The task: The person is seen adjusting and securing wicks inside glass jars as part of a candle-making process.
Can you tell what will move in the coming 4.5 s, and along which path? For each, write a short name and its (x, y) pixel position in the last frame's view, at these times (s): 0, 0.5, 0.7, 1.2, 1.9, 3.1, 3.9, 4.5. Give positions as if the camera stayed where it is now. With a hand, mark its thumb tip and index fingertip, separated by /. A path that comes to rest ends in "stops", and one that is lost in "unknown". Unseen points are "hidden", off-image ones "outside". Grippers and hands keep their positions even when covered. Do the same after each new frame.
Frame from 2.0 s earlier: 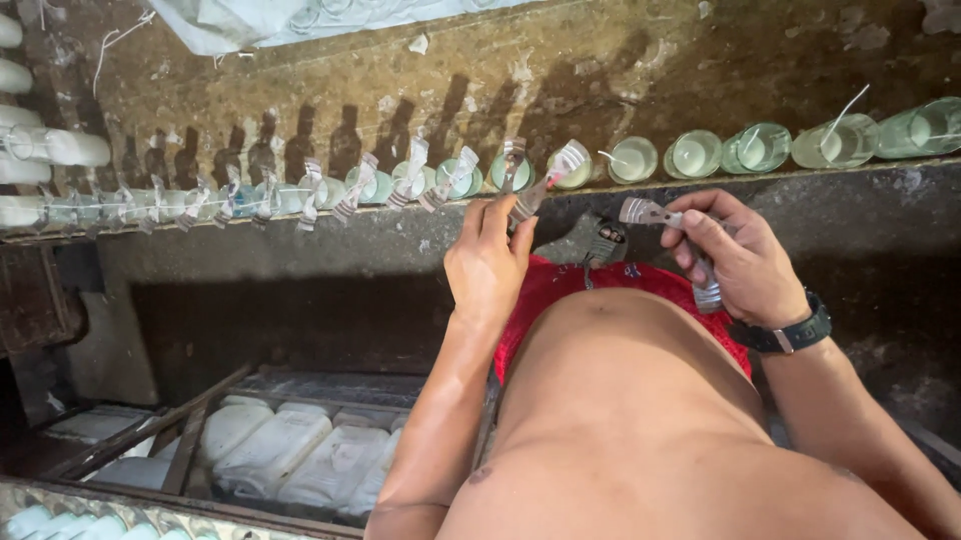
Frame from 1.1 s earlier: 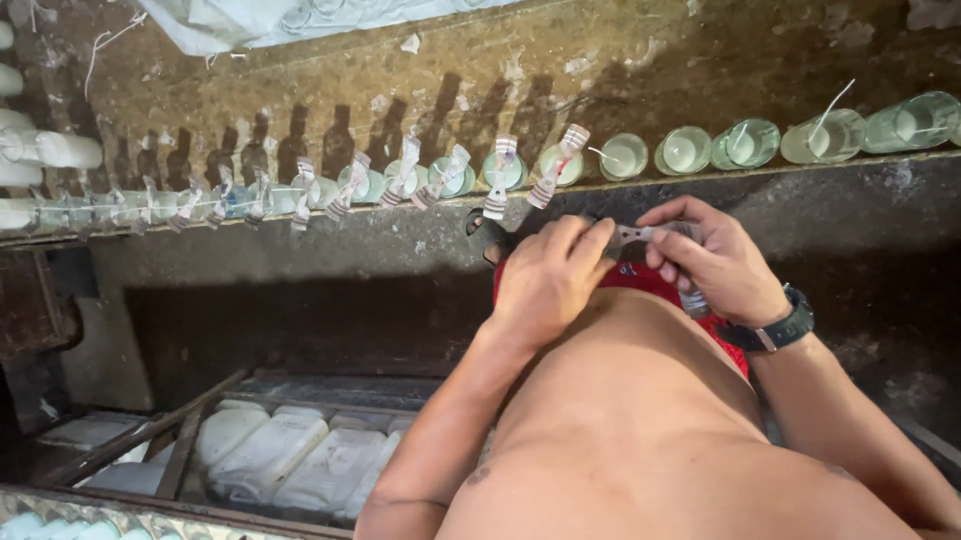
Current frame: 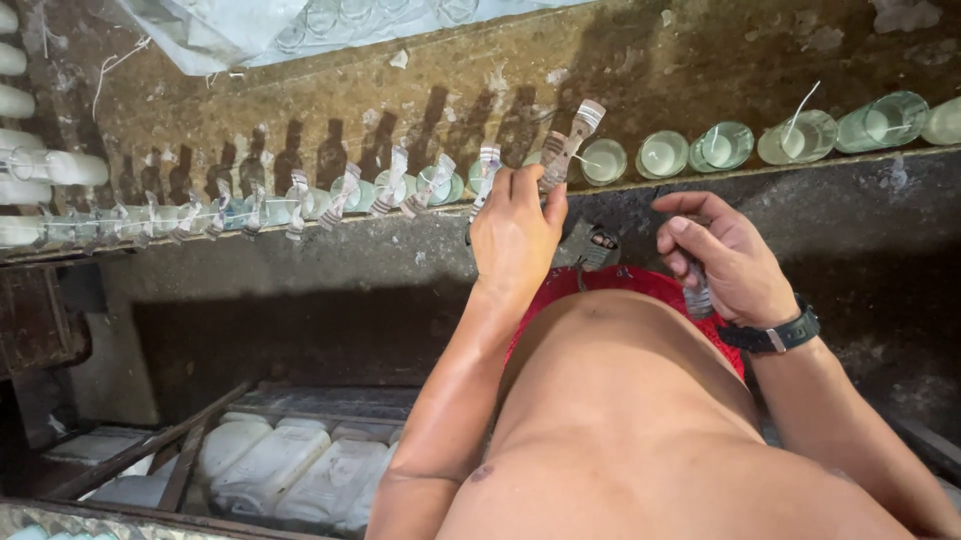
metal wick holder: (571, 144) (601, 150) (609, 149) stops
metal wick holder: (695, 285) (679, 270) (671, 276) (652, 250) (647, 170) (676, 143) stops
metal wick holder: hidden hidden hidden (673, 293) (815, 170) (784, 226) (722, 176) (687, 141)
left hand: (557, 189)/(538, 172) (585, 189)/(566, 179) (596, 188)/(573, 173) (635, 266)/(648, 225) (619, 213)/(606, 187) (663, 188)/(643, 171) (747, 215)/(715, 208) (747, 167)/(716, 172)
right hand: (674, 221)/(660, 208) (684, 235)/(675, 208) (670, 258)/(655, 227) (652, 260)/(650, 238) (811, 159)/(815, 154) (816, 170)/(797, 163) (834, 141)/(838, 112) outside/(953, 107)

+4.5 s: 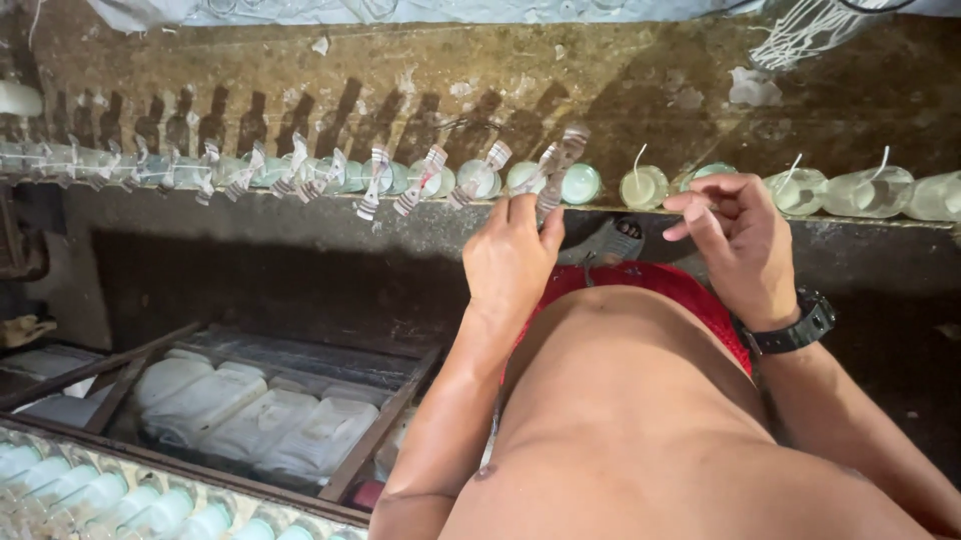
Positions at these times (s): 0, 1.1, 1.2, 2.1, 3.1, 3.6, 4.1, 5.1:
metal wick holder: (560, 170) (561, 177) (566, 179) (572, 189) stops
bunch of metal wick holders: hidden hidden hidden hidden hidden outside outside (537, 155)
left hand: (557, 211)/(531, 211) (560, 216)/(536, 211) (564, 220)/(541, 214) (580, 234)/(551, 220) outside outside outside (502, 182)/(511, 158)
right hand: (694, 202)/(699, 193) (719, 206)/(721, 198) (719, 207)/(723, 198) (741, 248)/(730, 242) (702, 293)/(698, 292) unknown

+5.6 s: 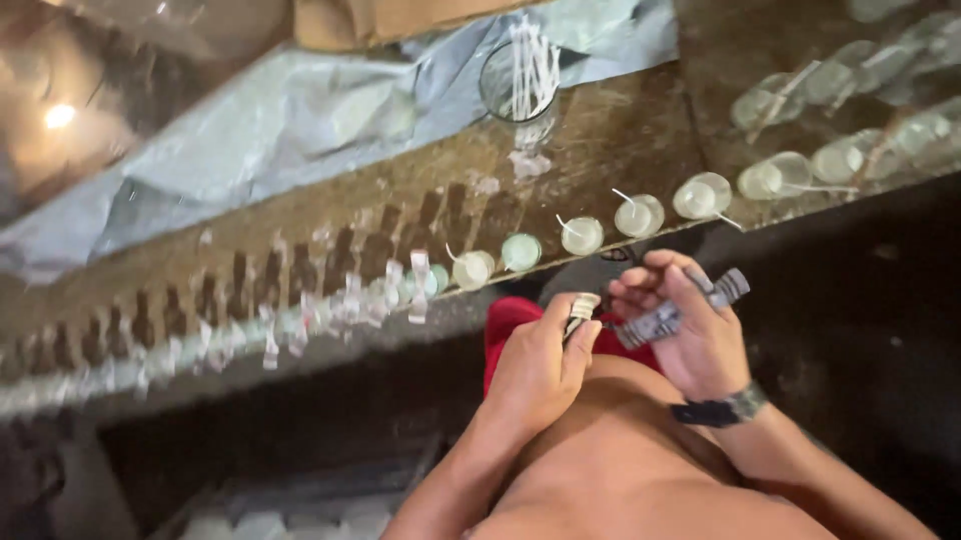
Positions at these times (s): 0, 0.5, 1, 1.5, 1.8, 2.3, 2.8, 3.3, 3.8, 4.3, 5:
metal wick holder: (580, 312) (620, 330) (607, 353) (444, 253) (450, 241) (461, 246) (472, 266) stops
metal wick holder: hidden hidden hidden hidden hidden hidden (660, 295) (622, 321) (531, 301) (509, 273) (525, 254)
metal wick holder: hidden hidden hidden hidden hidden hidden hidden hidden hidden (667, 308) (645, 310)
bunch of metal wick holders: (683, 309) (667, 332) (636, 323) (665, 290) (688, 296) (688, 288) (698, 284) (668, 300) (668, 291) (678, 271) hidden
left hand: (596, 327)/(592, 306) (607, 340)/(609, 314) (594, 389)/(608, 371) (445, 293)/(430, 290) (453, 275)/(432, 281) (461, 278)/(443, 283) (479, 299)/(455, 291) (621, 342)/(635, 335) (551, 329)/(529, 317) (517, 310)/(489, 302) (539, 293)/(502, 280)
right hand: (664, 274)/(639, 260) (644, 317)/(608, 294) (608, 338)/(587, 320) (637, 283)/(610, 264) (660, 295)/(634, 273) (669, 295)/(636, 261) (658, 283)/(652, 284) (617, 308)/(624, 307) (634, 286)/(614, 276) (646, 296)/(627, 277) (653, 274)/(642, 273)

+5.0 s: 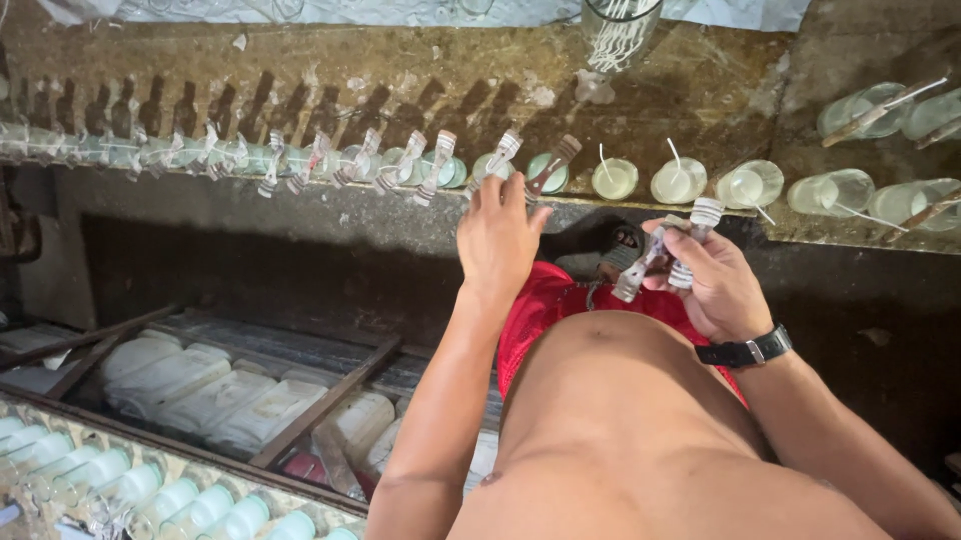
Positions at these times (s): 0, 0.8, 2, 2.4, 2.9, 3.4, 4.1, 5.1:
metal wick holder: (643, 266) (609, 161) (626, 168) stops
metal wick holder: (694, 243) (720, 228) (722, 231) (698, 255) (706, 216) (679, 133) (681, 147) (676, 185)
left hand: (548, 216)/(519, 187) (590, 206)/(567, 201) (610, 212)/(586, 204) (652, 243)/(661, 211) (649, 236)/(660, 205) (649, 192)/(624, 185) (660, 194)/(632, 184) (573, 197)/(536, 172)
right hand: (666, 235)/(655, 232) (693, 219)/(688, 213) (702, 226)/(691, 211) (672, 249)/(674, 222) (740, 211)/(718, 203) (792, 156)/(787, 118) (795, 170)/(791, 138) (719, 267)/(696, 264)

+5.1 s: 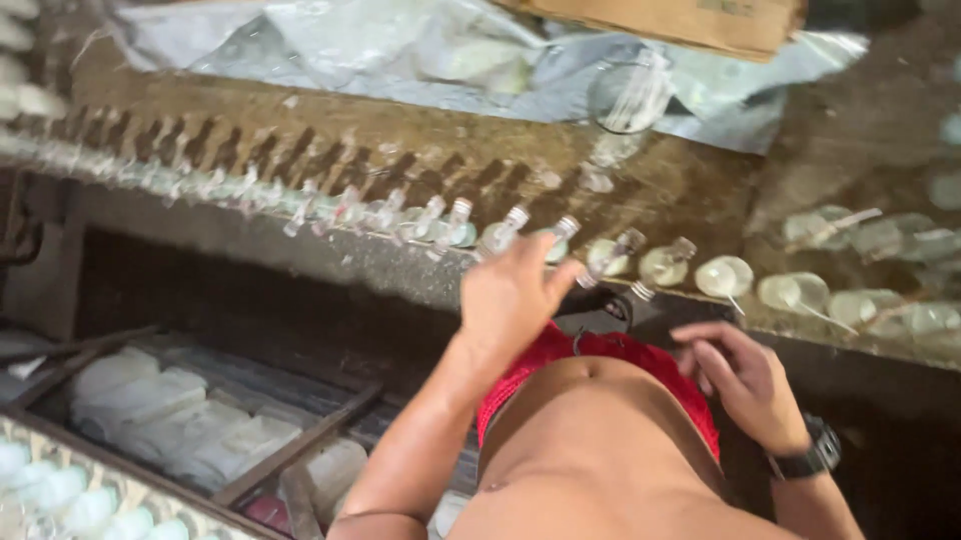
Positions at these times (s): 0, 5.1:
left hand: (576, 267)/(546, 243) (375, 501)/(419, 487)

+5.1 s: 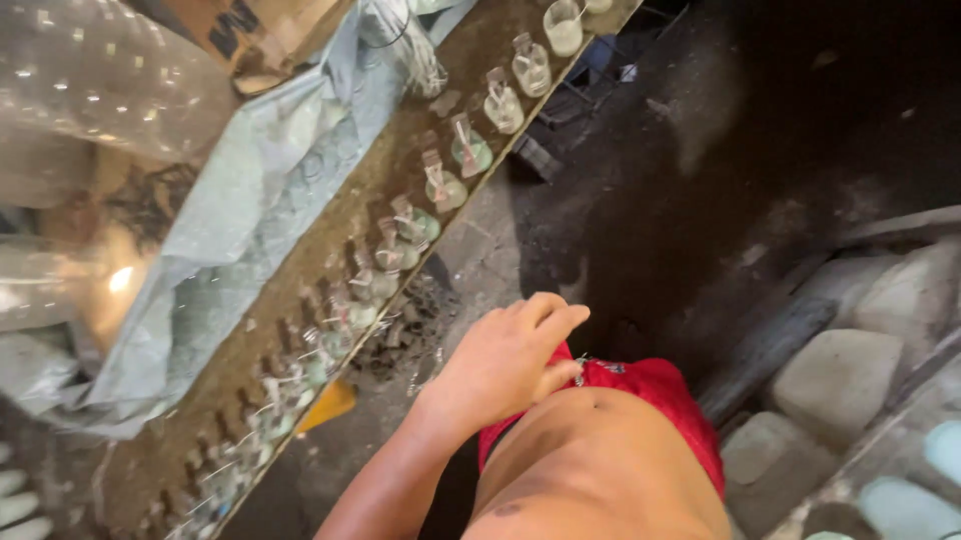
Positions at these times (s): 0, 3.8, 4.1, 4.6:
left hand: (573, 374)/(580, 316) (567, 5)/(547, 11) outside/(582, 1) outside/(585, 4)

